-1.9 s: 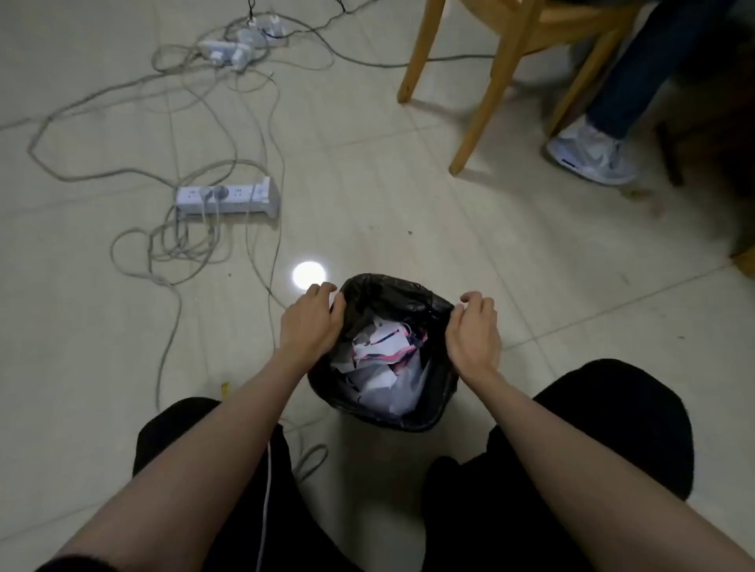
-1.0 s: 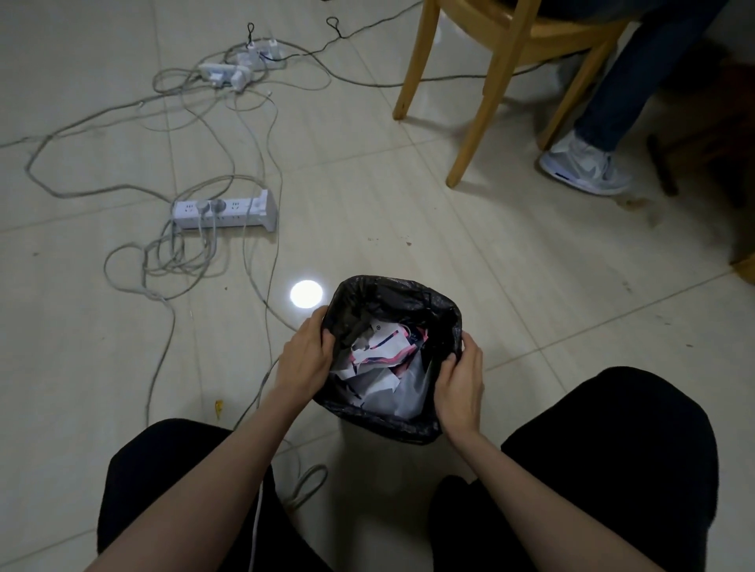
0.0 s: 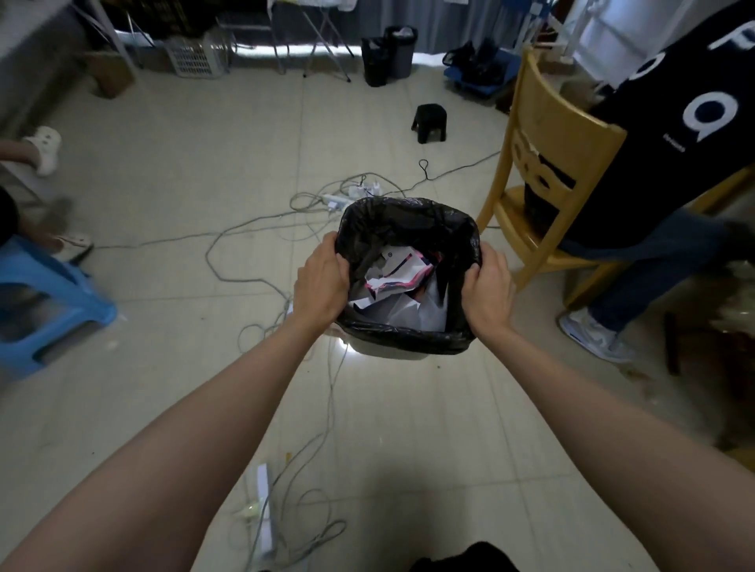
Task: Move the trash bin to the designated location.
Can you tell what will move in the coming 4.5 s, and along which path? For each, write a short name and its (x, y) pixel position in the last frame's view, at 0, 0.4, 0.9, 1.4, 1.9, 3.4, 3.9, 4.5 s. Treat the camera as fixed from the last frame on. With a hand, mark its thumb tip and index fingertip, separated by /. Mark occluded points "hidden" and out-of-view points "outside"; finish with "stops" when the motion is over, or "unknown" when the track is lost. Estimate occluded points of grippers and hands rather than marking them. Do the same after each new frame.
dark square trash bin: (407, 281) (376, 208) (342, 99) outside outside outside outside outside
black garbage bag with blue drawstring: (407, 275) (378, 187) (343, 43) outside outside outside outside outside
left hand: (333, 253)/(338, 238) (268, 150)/(272, 142) outside outside outside outside outside outside
right hand: (478, 263)/(477, 243) (487, 151)/(474, 140) outside outside outside outside outside outside

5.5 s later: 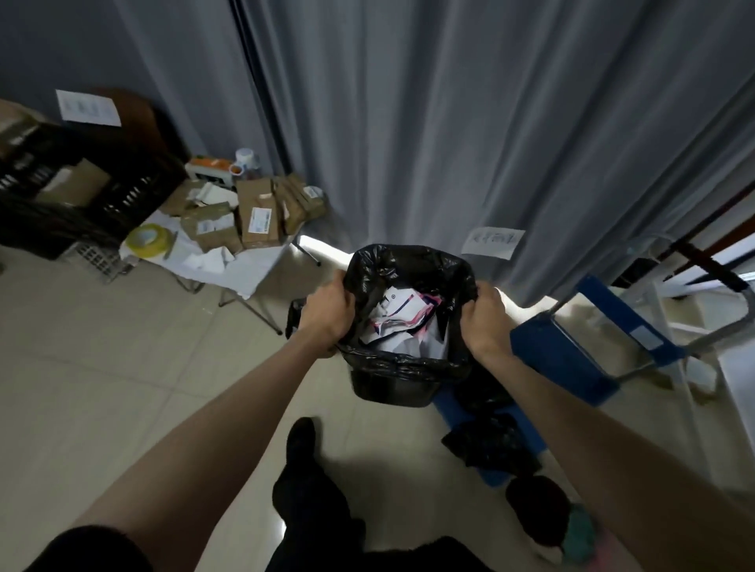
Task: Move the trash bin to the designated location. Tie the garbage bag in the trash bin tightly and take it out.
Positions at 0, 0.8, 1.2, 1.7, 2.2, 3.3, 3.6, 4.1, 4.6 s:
dark square trash bin: (406, 326) (377, 330) (383, 364) (390, 368) (384, 380) (381, 389) stops
black garbage bag with blue drawstring: (407, 313) (377, 327) (383, 362) (390, 367) (385, 377) (384, 382) stops
left hand: (347, 288)/(345, 276) (345, 311)/(348, 300) (355, 352)/(356, 342) (364, 355)/(364, 347) (360, 364)/(360, 358) (354, 372)/(355, 381) (353, 383)/(352, 386) (349, 389)/(348, 392) (349, 383)/(348, 386)
right hand: (476, 300)/(471, 291) (413, 334)/(423, 324) (411, 365)/(417, 358) (417, 368)/(421, 359) (413, 381)/(416, 373) (410, 414)/(410, 408) (405, 415)/(402, 414) (404, 412)/(410, 408) (401, 403)/(403, 405)

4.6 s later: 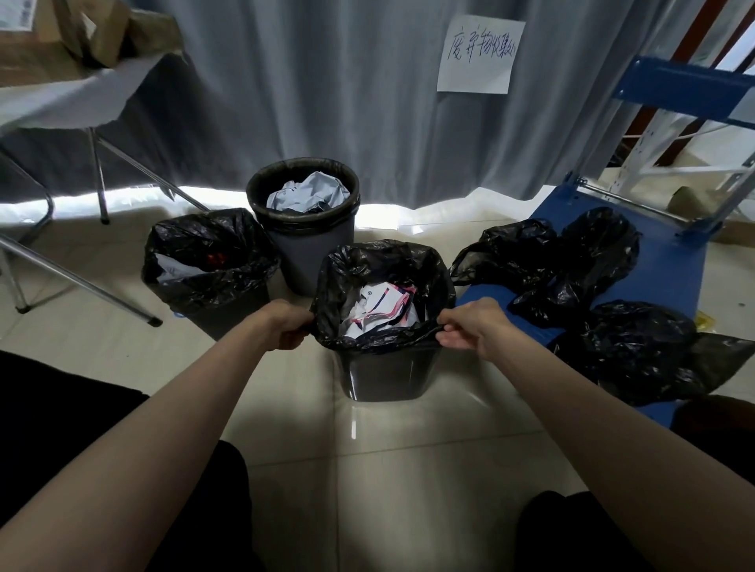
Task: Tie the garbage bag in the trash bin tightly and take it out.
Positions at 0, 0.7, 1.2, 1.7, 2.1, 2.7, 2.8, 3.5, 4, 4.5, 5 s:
black garbage bag with blue drawstring: (382, 298) (377, 297) (378, 298) (378, 292) (375, 290) (375, 294) (375, 292) (380, 281) (381, 281) (384, 283) (387, 289)
left hand: (311, 326)/(311, 328) (305, 313)/(286, 298) (305, 336)/(303, 339) (308, 269)/(296, 269) (307, 280)/(305, 290) (314, 272)/(302, 277) (313, 268)/(308, 274) (317, 227)/(311, 232) (327, 236)/(323, 235) (313, 240)/(304, 215) (391, 239)/(400, 229)
right hand: (438, 323)/(445, 325) (439, 315)/(443, 321) (429, 321)/(431, 323) (455, 279)/(464, 292) (452, 280)/(445, 277) (438, 282)/(447, 290) (440, 274)/(448, 281) (456, 240)/(453, 244) (436, 248)/(440, 253) (471, 240)/(474, 239) (452, 243)/(453, 239)

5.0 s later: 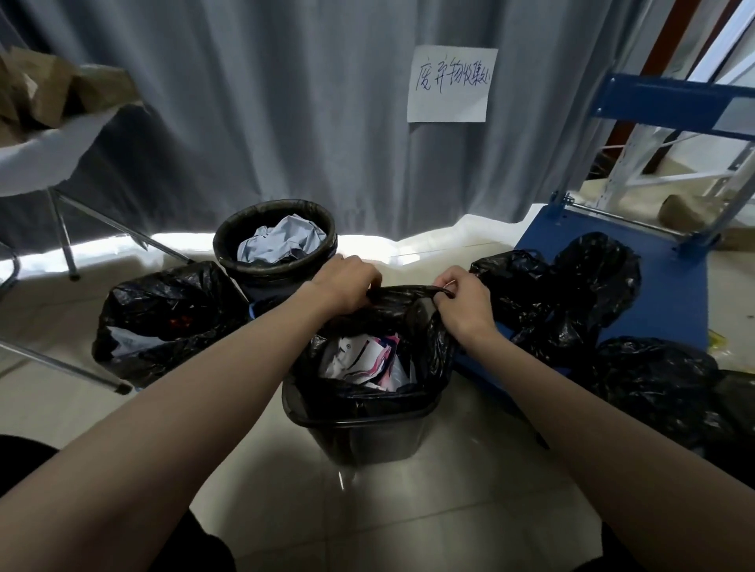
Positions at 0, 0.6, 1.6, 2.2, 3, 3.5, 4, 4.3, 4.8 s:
black garbage bag with blue drawstring: (368, 348) (360, 337) (353, 339) (363, 341) (362, 342) (364, 358) stops
left hand: (370, 290)/(378, 277) (373, 263)/(370, 243) (422, 293)/(425, 291) (410, 251)/(418, 251) (416, 301)/(421, 290) (362, 302)/(359, 302) (405, 294)/(407, 293) (415, 314)/(415, 307) (396, 287)/(392, 287)
right hand: (437, 292)/(436, 288) (444, 326)/(453, 318) (448, 339)/(456, 333) (439, 356)/(455, 352) (429, 296)/(439, 307) (426, 270)/(432, 279) (398, 257)/(400, 258) (401, 252)/(403, 254) (387, 310)/(398, 314)

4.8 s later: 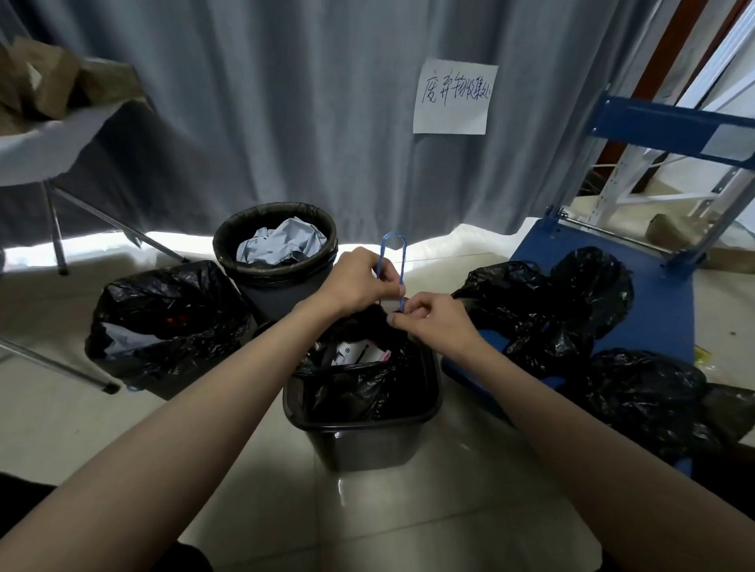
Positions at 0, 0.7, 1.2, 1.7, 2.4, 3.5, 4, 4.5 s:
left hand: (400, 292)/(397, 292) (405, 292)/(399, 290) (285, 348)/(276, 323) (296, 323)/(298, 320) (326, 320)/(323, 321) (312, 312)/(312, 302) (324, 257)/(315, 258) (327, 246)/(317, 245)
right hand: (390, 315)/(401, 319) (403, 338)/(416, 332) (343, 288)/(351, 267) (317, 327)/(315, 300) (340, 300)/(337, 302) (347, 310)/(354, 308) (369, 337)/(386, 330) (325, 304)/(316, 299)

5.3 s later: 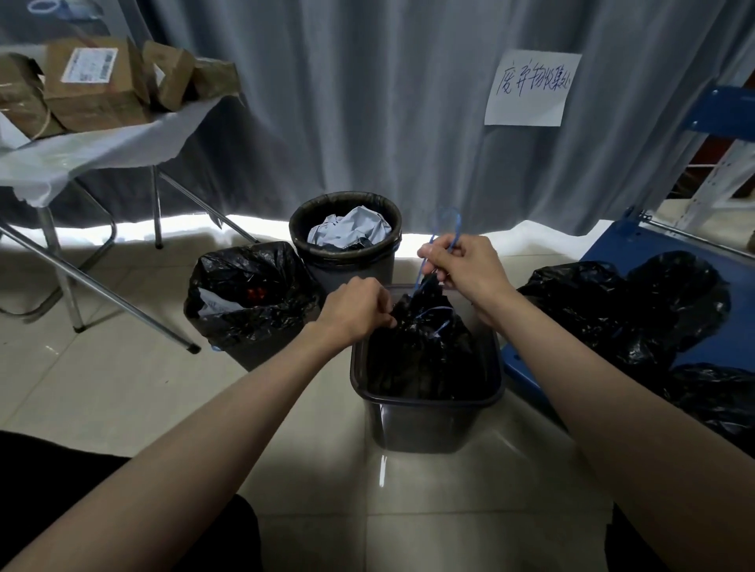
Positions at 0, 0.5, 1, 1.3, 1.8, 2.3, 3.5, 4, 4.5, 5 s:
left hand: (393, 325)/(383, 319) (397, 306)/(397, 290) (406, 316)/(405, 319) (395, 314)/(396, 320) (419, 299)/(416, 293) (401, 282)/(398, 278) (432, 269)/(431, 268) (406, 265)/(396, 270) (437, 285)/(425, 280) (433, 297)/(420, 296)
right hand: (424, 250)/(424, 259) (425, 239)/(421, 246) (410, 240)/(412, 248) (425, 233)/(425, 236) (412, 236)/(411, 235) (433, 337)/(419, 324) (419, 294)/(413, 307) (439, 269)/(430, 278) (436, 280)/(431, 281) (431, 280)/(427, 280)

